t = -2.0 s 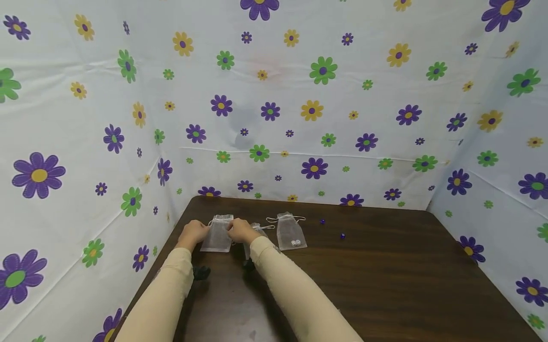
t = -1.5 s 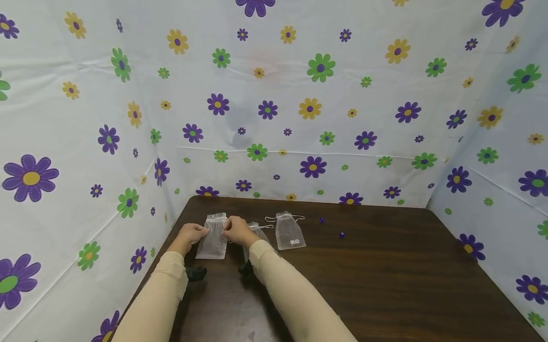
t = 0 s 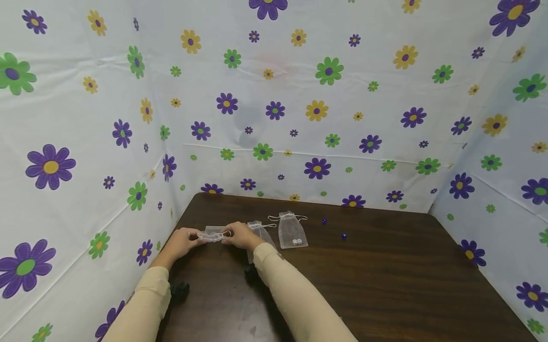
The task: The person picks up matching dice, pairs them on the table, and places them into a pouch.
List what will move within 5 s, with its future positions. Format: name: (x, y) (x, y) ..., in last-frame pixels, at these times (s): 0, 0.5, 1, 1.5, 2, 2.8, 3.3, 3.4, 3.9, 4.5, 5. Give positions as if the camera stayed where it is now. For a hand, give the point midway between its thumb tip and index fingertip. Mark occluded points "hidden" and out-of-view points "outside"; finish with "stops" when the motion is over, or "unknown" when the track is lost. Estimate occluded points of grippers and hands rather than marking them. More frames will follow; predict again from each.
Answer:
left hand: (202, 243) (201, 243) (202, 232) (205, 233) (204, 234) (205, 236) stops
right hand: (220, 242) (227, 244) (228, 243) (228, 244) (226, 246) (247, 212) (292, 202) (300, 203) (323, 216) (320, 220) (322, 223)

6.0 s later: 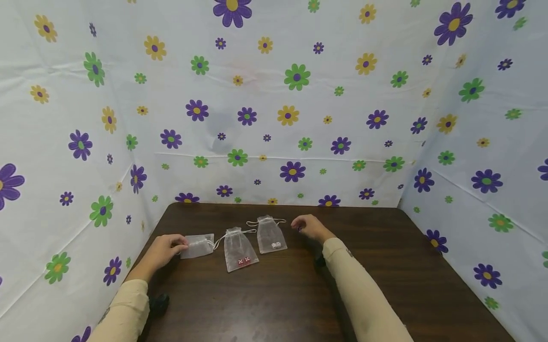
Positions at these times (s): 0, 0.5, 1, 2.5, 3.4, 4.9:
small blue die: (295, 227) (297, 237) stops
small blue die: hidden hidden hidden (312, 234) (300, 234) (295, 236)
right hand: (298, 232) (298, 240) (307, 229) (312, 238) (300, 240) (296, 241)

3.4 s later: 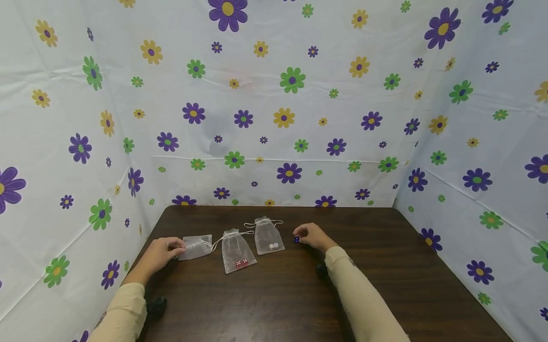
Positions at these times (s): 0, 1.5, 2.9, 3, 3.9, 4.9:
small blue die: (297, 235) (293, 237) (270, 213) (264, 213) (208, 218) (204, 251)
right hand: (297, 241) (293, 241) (268, 216) (263, 215) (206, 221) (212, 222)

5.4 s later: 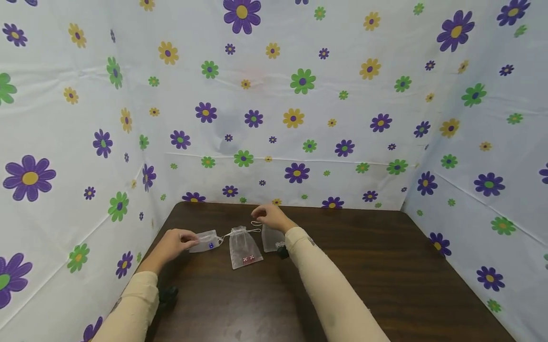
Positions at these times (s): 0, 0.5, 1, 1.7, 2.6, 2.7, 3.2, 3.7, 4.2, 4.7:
small blue die: (305, 239) (305, 239) (305, 239) (303, 236) (294, 230) (288, 226) (268, 216) (243, 212) (216, 213) (214, 227)
right hand: (254, 218) (294, 221) (308, 237) (300, 240) (294, 234) (290, 232) (268, 220) (242, 216) (215, 217) (202, 216)

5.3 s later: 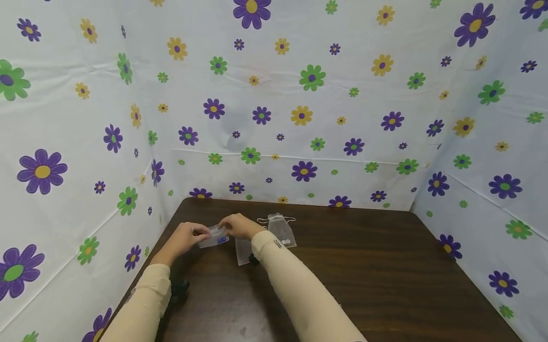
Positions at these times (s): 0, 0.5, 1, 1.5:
sheer white drawstring pouch: (213, 237) (206, 230) (201, 230) (203, 235)
small blue die: (219, 240) (212, 235) (201, 248) (205, 254)
small blue die: (223, 239) (215, 234) (206, 247) (209, 253)
left hand: (207, 238) (198, 227) (193, 216) (188, 219)
right hand: (219, 233) (214, 223) (210, 216) (214, 217)

